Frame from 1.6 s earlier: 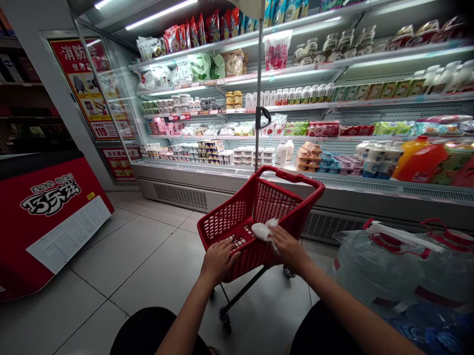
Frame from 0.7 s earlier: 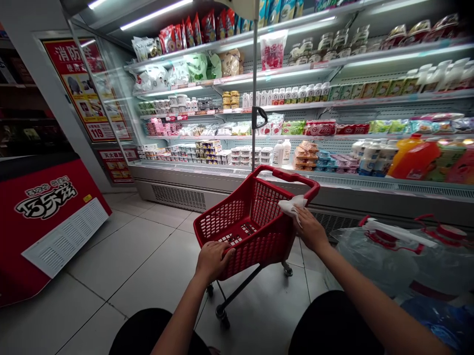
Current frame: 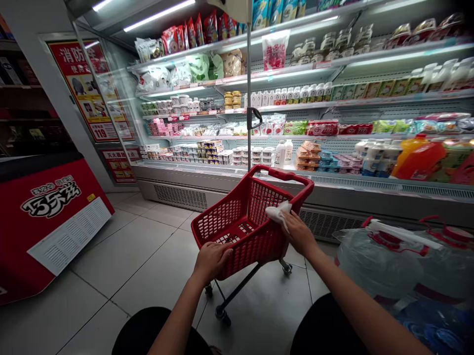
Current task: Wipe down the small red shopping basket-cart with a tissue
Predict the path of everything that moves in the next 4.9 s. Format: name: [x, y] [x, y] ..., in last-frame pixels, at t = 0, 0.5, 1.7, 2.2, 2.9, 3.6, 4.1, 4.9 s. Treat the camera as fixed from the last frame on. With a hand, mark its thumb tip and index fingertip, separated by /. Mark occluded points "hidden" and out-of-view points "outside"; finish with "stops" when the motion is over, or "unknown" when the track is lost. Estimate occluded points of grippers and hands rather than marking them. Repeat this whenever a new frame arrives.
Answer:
white tissue: [279, 213] [259, 228] [249, 232] [284, 203] [269, 216] [271, 219] [268, 222] [257, 251]
left hand: [232, 248]/[235, 244] [234, 250]/[236, 245] [236, 249]/[234, 244] [235, 253]/[231, 247] [239, 254]/[235, 244] [240, 251]/[255, 231] [238, 264]/[239, 237] [237, 260]/[245, 241]
right hand: [279, 225]/[273, 216] [266, 239]/[257, 229] [255, 244]/[248, 234] [285, 215]/[280, 205] [271, 227]/[265, 217] [272, 230]/[267, 219] [266, 235]/[261, 221] [259, 270]/[252, 251]

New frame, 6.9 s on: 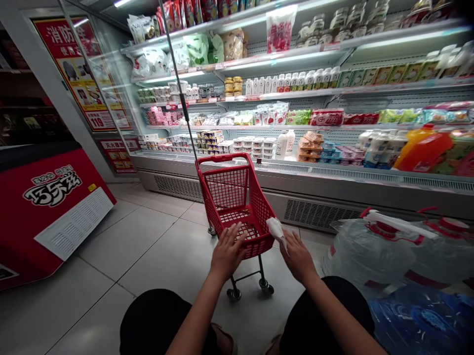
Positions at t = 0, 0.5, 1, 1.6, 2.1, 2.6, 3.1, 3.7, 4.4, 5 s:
small red shopping cart: [236, 208] [233, 208] [233, 207] [237, 209] [238, 210] [236, 212] [241, 217] stops
white tissue: [276, 230] [266, 232] [264, 234] [281, 236] [289, 236] [279, 228] [270, 225] [277, 222] [231, 216] [224, 216]
left hand: [244, 248]/[249, 233] [238, 243]/[246, 230] [248, 242]/[252, 226] [242, 238]/[253, 217] [242, 236]/[256, 217] [241, 236]/[252, 215] [245, 238]/[254, 217] [232, 234]/[243, 214] [221, 221]/[224, 204] [217, 222]/[219, 202]
right hand: [277, 245]/[273, 229] [268, 250]/[264, 233] [267, 250]/[262, 233] [280, 255]/[280, 237] [286, 255]/[287, 236] [277, 245]/[275, 229] [267, 243]/[266, 226] [271, 236]/[269, 222] [229, 227]/[226, 212] [226, 228]/[221, 212]

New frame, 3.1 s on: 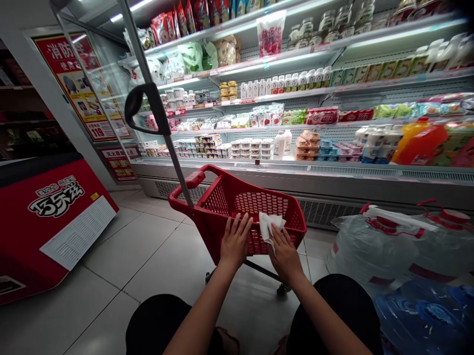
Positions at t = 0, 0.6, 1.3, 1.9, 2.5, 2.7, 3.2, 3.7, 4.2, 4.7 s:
small red shopping cart: [241, 219] [244, 222] [242, 219] [243, 220] [242, 219] [242, 218] [242, 217] [239, 215] [235, 213] [235, 207]
white tissue: [270, 226] [276, 222] [231, 219] [224, 219] [237, 220] [247, 221] [247, 220] [249, 221] [281, 219] [257, 216]
left hand: [246, 239]/[254, 218] [233, 236]/[243, 216] [221, 224]/[223, 207] [217, 225]/[218, 205] [227, 229]/[230, 212] [225, 232]/[230, 213] [228, 230]/[237, 213] [238, 232]/[242, 213] [233, 232]/[242, 211] [233, 228]/[240, 208]
right hand: [267, 243]/[266, 226] [270, 236]/[269, 222] [229, 229]/[225, 215] [226, 230]/[221, 215] [237, 233]/[235, 217] [248, 236]/[246, 218] [248, 234]/[244, 222] [250, 232]/[248, 221] [277, 230]/[276, 219] [258, 226]/[255, 215]

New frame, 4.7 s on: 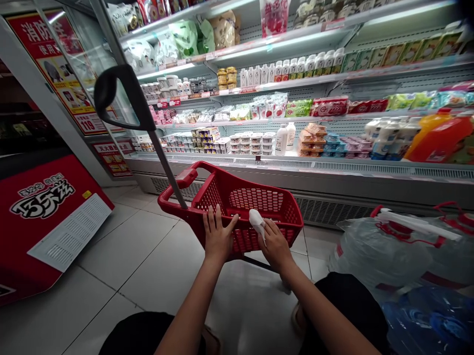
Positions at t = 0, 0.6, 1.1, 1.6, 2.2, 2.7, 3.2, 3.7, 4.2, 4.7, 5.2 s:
small red shopping cart: [233, 212] [234, 210] [228, 213] [219, 215] [216, 213] [216, 214] [220, 214] [230, 213] [236, 215] stops
white tissue: [257, 222] [266, 222] [280, 227] [278, 231] [268, 234] [256, 234] [253, 243] [270, 245] [260, 256] [266, 253] [283, 234]
left hand: [230, 235]/[238, 214] [242, 234]/[243, 211] [239, 239]/[243, 215] [235, 243]/[241, 221] [230, 243]/[237, 220] [238, 248]/[242, 223] [239, 248]/[238, 220] [240, 254]/[241, 228] [249, 260]/[245, 228] [261, 259]/[253, 228] [256, 257]/[251, 228]
right hand: [259, 234]/[256, 221] [265, 234]/[263, 221] [279, 240]/[275, 226] [276, 243]/[273, 228] [268, 248]/[265, 232] [257, 248]/[254, 234] [255, 262]/[251, 246] [277, 265]/[269, 246] [270, 276]/[256, 261] [271, 269]/[258, 254] [288, 250]/[278, 236]

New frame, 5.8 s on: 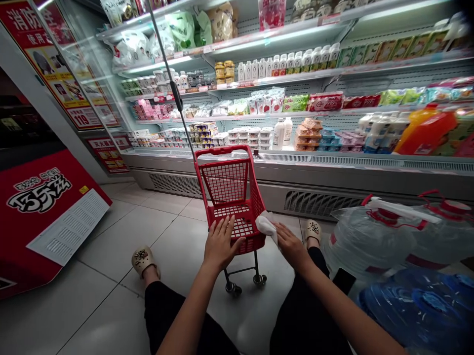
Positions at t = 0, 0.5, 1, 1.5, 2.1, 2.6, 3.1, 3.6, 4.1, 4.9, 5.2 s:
white tissue: [266, 225] [263, 227] [264, 223] [265, 219] [264, 221] [259, 213] [241, 227] [242, 226] [253, 215] [250, 210] [265, 197]
left hand: [244, 239]/[236, 217] [246, 243]/[239, 221] [246, 243]/[240, 222] [244, 246]/[239, 223] [242, 248]/[238, 226] [233, 248]/[236, 229] [218, 235]/[217, 217] [238, 247]/[227, 221] [242, 248]/[227, 221] [229, 242]/[231, 224] [221, 239]/[225, 225]
right hand: [272, 239]/[261, 228] [276, 242]/[264, 229] [270, 244]/[256, 226] [271, 240]/[254, 229] [267, 245]/[253, 227] [264, 231]/[249, 224] [245, 250]/[229, 241] [244, 244]/[231, 234] [252, 234]/[239, 222] [251, 226]/[239, 219] [260, 215]/[249, 204]

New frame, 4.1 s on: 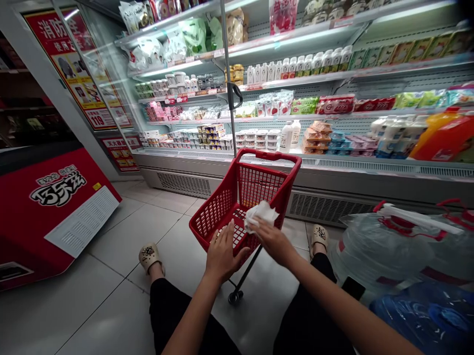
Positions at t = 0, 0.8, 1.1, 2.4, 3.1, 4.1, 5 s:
small red shopping cart: [244, 206] [240, 208] [239, 209] [235, 215] [235, 216] [239, 209] [241, 209]
white tissue: [260, 216] [257, 211] [272, 199] [277, 200] [281, 196] [256, 209] [274, 201]
left hand: [248, 248]/[234, 220] [235, 242]/[238, 224] [228, 238]/[232, 224] [257, 232]/[254, 214] [249, 233]/[253, 214] [237, 240]/[243, 221] [237, 241]/[237, 221]
right hand: [258, 235]/[246, 223] [258, 227]/[246, 219] [267, 217]/[256, 205] [277, 216]/[266, 206] [280, 214]/[268, 203] [255, 228]/[244, 216] [267, 221]/[258, 208]

